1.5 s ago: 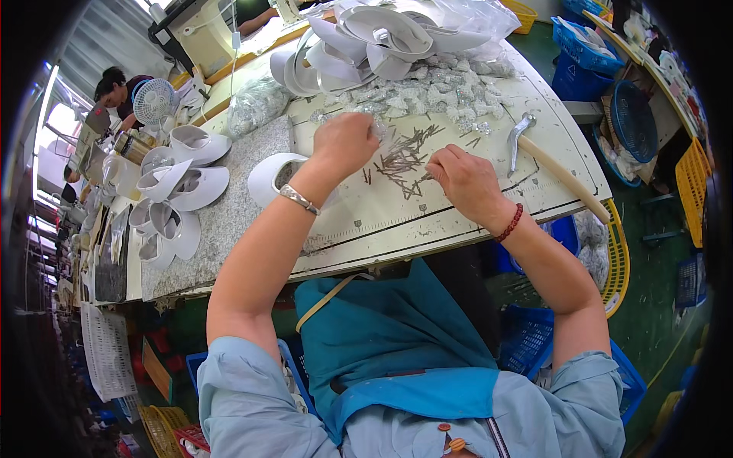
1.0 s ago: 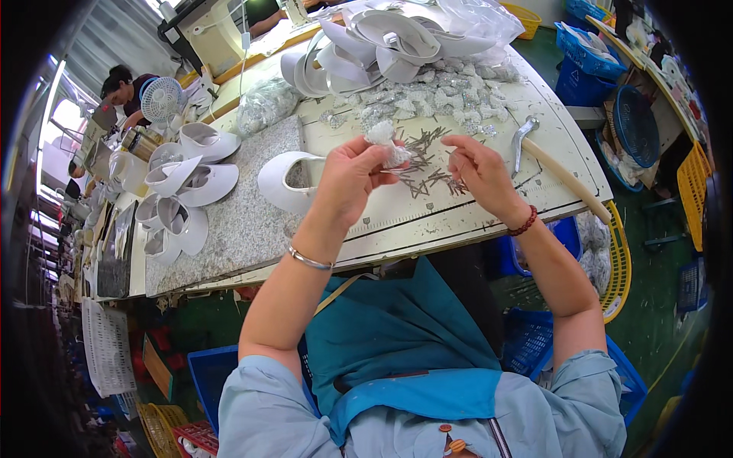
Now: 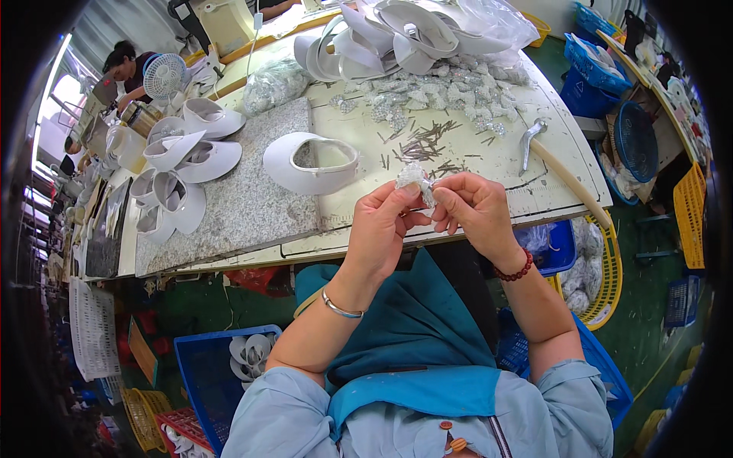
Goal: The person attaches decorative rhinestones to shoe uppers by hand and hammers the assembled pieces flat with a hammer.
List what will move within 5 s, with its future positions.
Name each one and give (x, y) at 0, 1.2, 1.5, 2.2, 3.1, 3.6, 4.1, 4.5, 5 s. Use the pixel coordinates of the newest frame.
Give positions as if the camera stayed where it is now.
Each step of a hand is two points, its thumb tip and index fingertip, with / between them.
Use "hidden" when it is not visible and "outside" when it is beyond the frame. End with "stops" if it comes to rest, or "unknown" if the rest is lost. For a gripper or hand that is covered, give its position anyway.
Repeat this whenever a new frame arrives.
silver rhinestone bow: (418, 183) (426, 206) (427, 209) (433, 218) (436, 220) (433, 214) (438, 202) (441, 203) (393, 199)
white shoe upper: (310, 163) (310, 163) (310, 163) (310, 163) (310, 163) (310, 163) (310, 163) (312, 156) (362, 219)
thin metal fastening strip: (433, 184) (445, 198) (448, 201) (450, 205) hidden hidden hidden hidden hidden
left hand: (408, 185)/(423, 178) (420, 204)/(431, 216) (416, 207)/(429, 221) (422, 215)/(435, 230) (437, 225)/(439, 216) (437, 219)/(441, 214) (423, 212)/(411, 191) (359, 166)/(351, 160) (339, 208)/(350, 218)
right hand: (438, 191)/(434, 191) (444, 208)/(440, 198) (448, 212)/(439, 195) (450, 212)/(439, 200) (453, 219)/(437, 190) (445, 219)/(432, 193) (450, 200)/(435, 188) (449, 204)/(436, 194) (401, 199)/(385, 192)

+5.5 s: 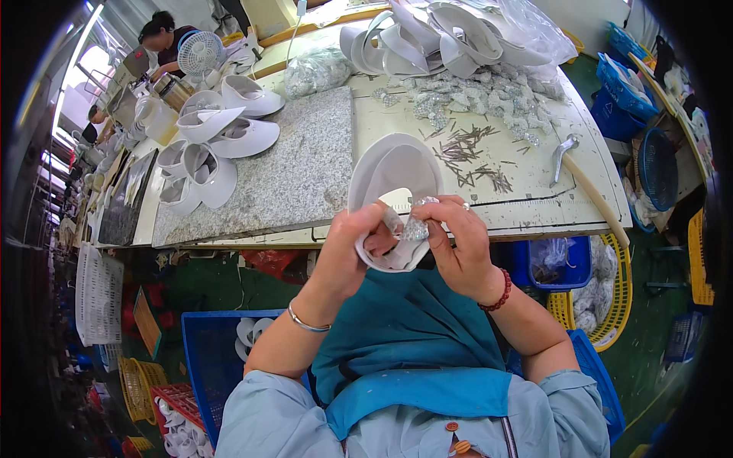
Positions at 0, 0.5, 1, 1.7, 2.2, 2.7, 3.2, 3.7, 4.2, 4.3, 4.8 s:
silver rhinestone bow: (418, 221) (418, 227) (432, 227) (425, 237) (434, 224) (426, 235) (426, 235) (425, 249) (445, 249) (445, 251) (445, 243)
white shoe upper: (395, 199) (409, 206) (412, 234) (424, 223) (433, 218) (427, 220) (424, 219) (423, 222) (433, 233) (432, 233) (432, 224)
left hand: (363, 203)/(394, 223) (383, 216)/(400, 235) (396, 216)/(415, 202) (404, 225)/(410, 198) (416, 244)/(430, 215) (420, 250)/(415, 234) (414, 246)/(414, 229) (410, 246)/(409, 232) (424, 252)/(426, 235) (423, 250)/(426, 231) (423, 245)/(422, 228)
right hand: (429, 220)/(421, 210) (425, 231)/(413, 220) (438, 227)/(428, 216) (435, 245)/(426, 229) (441, 234)/(442, 209) (444, 244)/(441, 215) (439, 243)/(439, 219) (438, 250)/(437, 234) (440, 264)/(452, 236) (436, 267)/(450, 237) (441, 249)/(443, 226)

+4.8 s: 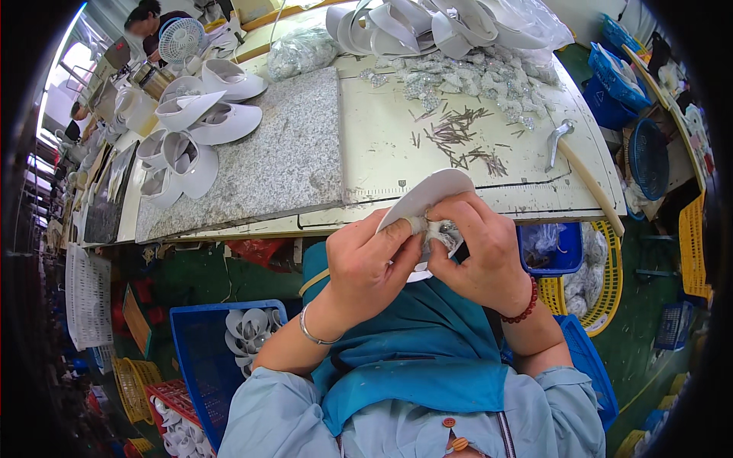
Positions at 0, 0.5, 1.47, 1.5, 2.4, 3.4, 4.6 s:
white shoe upper: (426, 215) (394, 210) (408, 218) (408, 218) (417, 224) (420, 219) (428, 219)
left hand: (416, 237)/(416, 219) (376, 229)/(373, 216) (400, 226)/(392, 220) (403, 227)/(396, 221) (422, 230)/(427, 227) (414, 230)/(419, 228) (418, 234)/(419, 222)
right hand: (435, 240)/(437, 217) (410, 243)/(422, 227) (419, 231)/(430, 227) (418, 233)/(429, 230) (427, 225)/(434, 228) (426, 226)/(431, 232) (437, 235)/(442, 219)

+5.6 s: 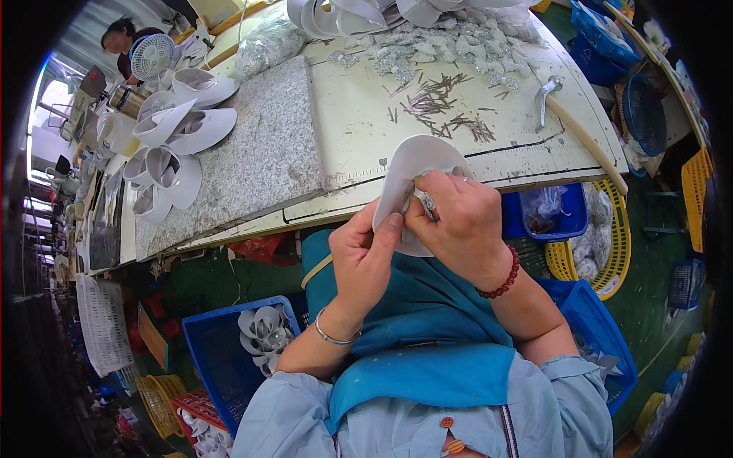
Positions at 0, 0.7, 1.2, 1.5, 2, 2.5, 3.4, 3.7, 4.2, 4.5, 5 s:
silver rhinestone bow: (426, 203) (440, 197) (430, 195) (424, 194) (412, 192) (413, 197) (422, 208) (407, 213) (403, 213) (405, 212) (407, 204)
white shoe upper: (417, 190) (432, 174) (436, 181) (440, 173) (412, 176) (412, 181) (422, 188) (416, 191) (416, 194) (417, 194) (413, 187)
left hand: (395, 216)/(404, 198) (418, 231)/(408, 187) (419, 236)/(410, 177) (424, 228)/(412, 167) (391, 215)/(388, 177) (392, 214)/(391, 182) (402, 229)/(401, 193) (394, 228)/(396, 191) (389, 221)/(391, 185) stops
right hand: (420, 196)/(430, 195) (426, 198)/(428, 185) (430, 194)/(442, 188) (441, 195)/(430, 169) (429, 193)/(415, 167) (422, 199)/(417, 174) (422, 205)/(419, 194) (421, 212)/(415, 200) (414, 213)/(415, 201) (416, 212)/(415, 197) (417, 204)/(416, 192)

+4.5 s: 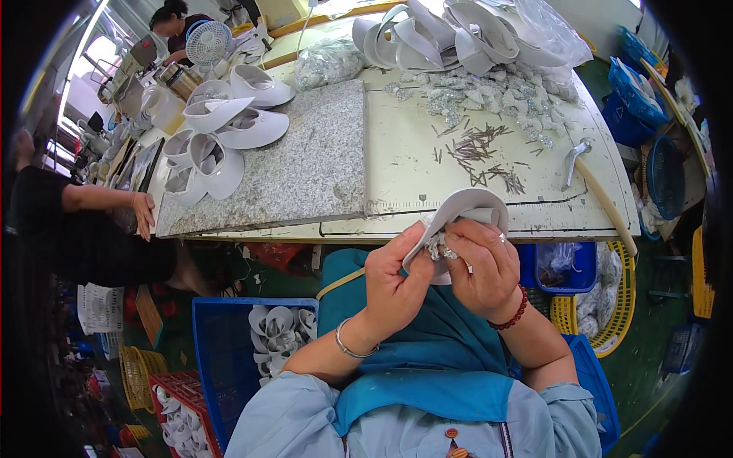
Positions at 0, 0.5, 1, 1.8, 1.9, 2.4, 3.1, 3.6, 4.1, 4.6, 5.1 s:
silver rhinestone bow: (441, 246) (443, 239) (461, 236) (458, 239) (457, 241) (461, 248) (472, 285) (461, 295) (448, 247) hidden hidden
white shoe upper: (454, 231) (451, 225) (454, 224) (458, 251) (459, 251) (460, 257) (463, 296) (464, 303) (442, 262) (327, 164) (326, 165)
left hand: (426, 249)/(434, 222) (428, 249)/(435, 218) (438, 246)/(442, 209) (455, 259)/(454, 227) (453, 253)/(453, 230) (450, 254)/(456, 238) (453, 295)/(467, 265) (457, 292)/(457, 264) (431, 251)/(435, 231) (323, 207)/(324, 184) (323, 202)/(319, 188)
right hand: (449, 247)/(453, 234) (451, 241)/(454, 229) (463, 236)/(461, 222) (465, 247)/(477, 214) (464, 242)/(477, 217) (464, 249)/(474, 234) (476, 268)/(472, 264) (464, 275)/(473, 268) (458, 237)/(454, 216) (400, 186)/(388, 172) (353, 183)/(348, 174)

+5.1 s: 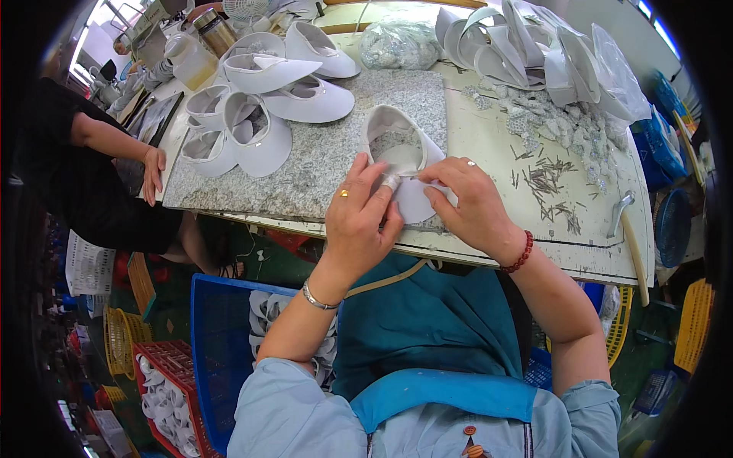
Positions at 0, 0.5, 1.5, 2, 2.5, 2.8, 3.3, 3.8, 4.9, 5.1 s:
hammer with wooden handle: (632, 242) (632, 242) (632, 242) (632, 242) (632, 242) (632, 242) (632, 242) (632, 242) (572, 184) (497, 169)
left hand: (389, 203)/(389, 186) (390, 201)/(395, 184) (396, 210)/(394, 179) (398, 211)/(397, 178) (400, 212)/(398, 181) (403, 208)/(401, 178) (397, 210)/(398, 176) (397, 212)/(400, 181) (390, 204)/(392, 175) (393, 206)/(394, 179)
right hand: (431, 190)/(427, 179) (418, 177)/(427, 178) (423, 183)/(424, 168) (427, 184)/(425, 165) (427, 185)/(412, 163) (412, 199)/(399, 170) (450, 183)/(438, 150) (547, 232)/(544, 208) (566, 199)/(556, 185) (502, 191)/(483, 167)

